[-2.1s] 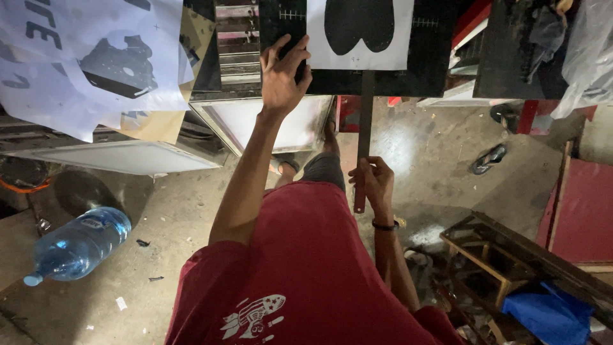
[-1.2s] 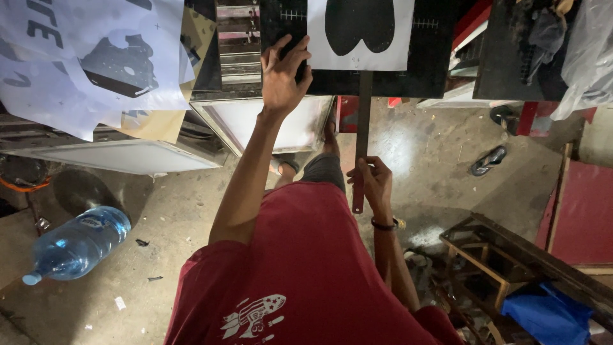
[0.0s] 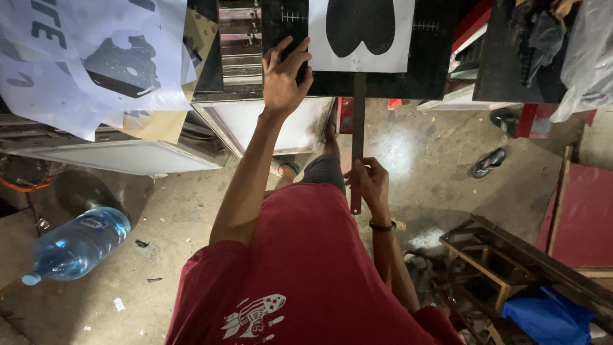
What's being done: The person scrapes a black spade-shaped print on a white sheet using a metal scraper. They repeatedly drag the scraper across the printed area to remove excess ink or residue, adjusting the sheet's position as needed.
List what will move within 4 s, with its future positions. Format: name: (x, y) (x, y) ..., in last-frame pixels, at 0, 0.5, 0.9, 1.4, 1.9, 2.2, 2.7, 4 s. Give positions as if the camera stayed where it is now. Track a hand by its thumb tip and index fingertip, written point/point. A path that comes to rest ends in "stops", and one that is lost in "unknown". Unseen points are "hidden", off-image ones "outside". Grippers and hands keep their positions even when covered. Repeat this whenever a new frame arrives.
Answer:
metal ruler-like scraper: (358, 143) (356, 142) (350, 142) (338, 142) (335, 142) (335, 142) (355, 144) (359, 143)
right hand: (357, 162)/(353, 165) (354, 161)/(351, 164) (350, 162)/(347, 164) (338, 161)/(335, 164) (335, 161)/(334, 164) (335, 160)/(333, 163) (353, 162)/(349, 167) (358, 161)/(354, 165)

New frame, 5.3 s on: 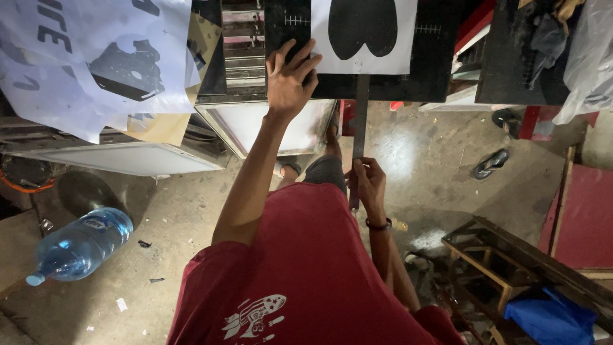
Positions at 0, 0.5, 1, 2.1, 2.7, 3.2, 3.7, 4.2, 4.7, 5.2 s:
metal ruler-like scraper: (359, 143) (359, 144) (387, 149) (394, 136) (395, 133) (397, 135) (397, 134) (397, 136) (397, 136) (434, 84)
white sheet with black spade print: (363, 24) (364, 23) (367, 15) outside (364, 4) (364, 6) (364, 5) (365, 5) (364, 5) outside
left hand: (312, 68)/(321, 57) (313, 68)/(320, 57) (314, 69)/(322, 58) (382, 74)/(404, 71) stops
right hand: (357, 162)/(353, 164) (358, 162)/(354, 165) (385, 166)/(381, 170) (394, 163)/(389, 164) (396, 159)/(392, 161) (398, 158)/(393, 160) (398, 158)/(393, 160) (396, 158)/(392, 159) (396, 158)/(391, 161) (407, 116)/(406, 120)

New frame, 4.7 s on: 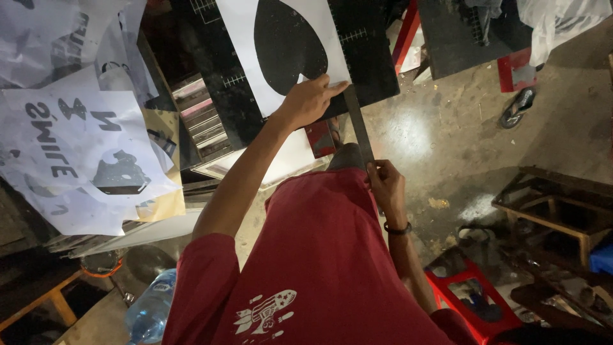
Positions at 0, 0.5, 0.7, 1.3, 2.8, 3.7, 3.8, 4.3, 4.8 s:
metal ruler-like scraper: (365, 143) (377, 85) (362, 71) outside (361, 40) (333, 164) stops
white sheet with black spade print: (285, 44) (285, 40) (281, 34) (281, 30) (282, 37) (281, 49) (282, 53) (283, 61) (285, 64)
left hand: (325, 98)/(347, 87) (325, 97)/(346, 87) (322, 98)/(339, 88) (326, 94)/(341, 81) (325, 96)/(331, 82) (274, 115)/(253, 102) (275, 113)/(254, 101) (271, 110)/(252, 99) (271, 109)/(252, 99)
right hand: (371, 164)/(370, 166) (363, 124)/(366, 126) (368, 104)/(369, 108) (380, 9)/(380, 0) (375, 79)/(374, 79) (340, 180)/(341, 178) (339, 180)/(340, 178) (335, 178)/(337, 177) (335, 176)/(337, 176)

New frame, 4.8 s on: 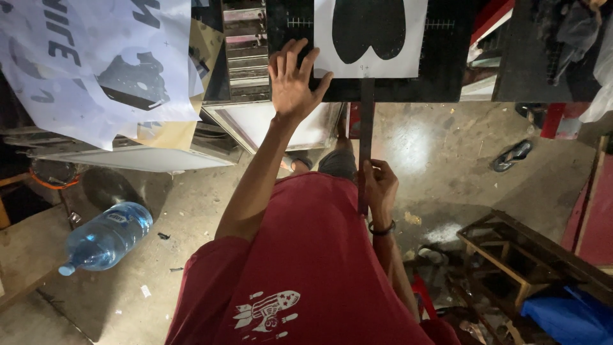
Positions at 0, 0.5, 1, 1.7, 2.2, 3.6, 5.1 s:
metal ruler-like scraper: (365, 147) (366, 146) (365, 146) (365, 146) (365, 146) (359, 147) (347, 146)
right hand: (367, 163)/(366, 163) (367, 161)/(364, 164) (366, 163)/(364, 165) (367, 161)/(364, 164) (367, 162)/(364, 166) (362, 163)/(360, 166) (351, 162)/(349, 164)

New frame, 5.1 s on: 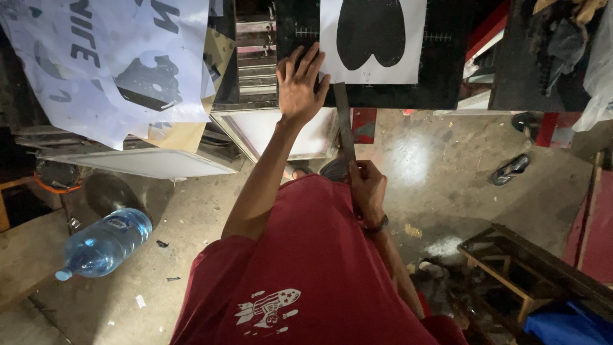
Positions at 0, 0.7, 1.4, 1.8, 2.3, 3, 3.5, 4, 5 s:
metal ruler-like scraper: (349, 149) (368, 154) (366, 153) (366, 153) (365, 152) (366, 153) (366, 152) (368, 152) (349, 140)
right hand: (352, 164)/(351, 167) (367, 169)/(364, 172) (367, 166)/(364, 170) (367, 165)/(364, 169) (368, 165)/(364, 169) (368, 165)/(364, 170) (368, 165)/(363, 170) (369, 167)/(366, 172) (350, 152)/(347, 158)

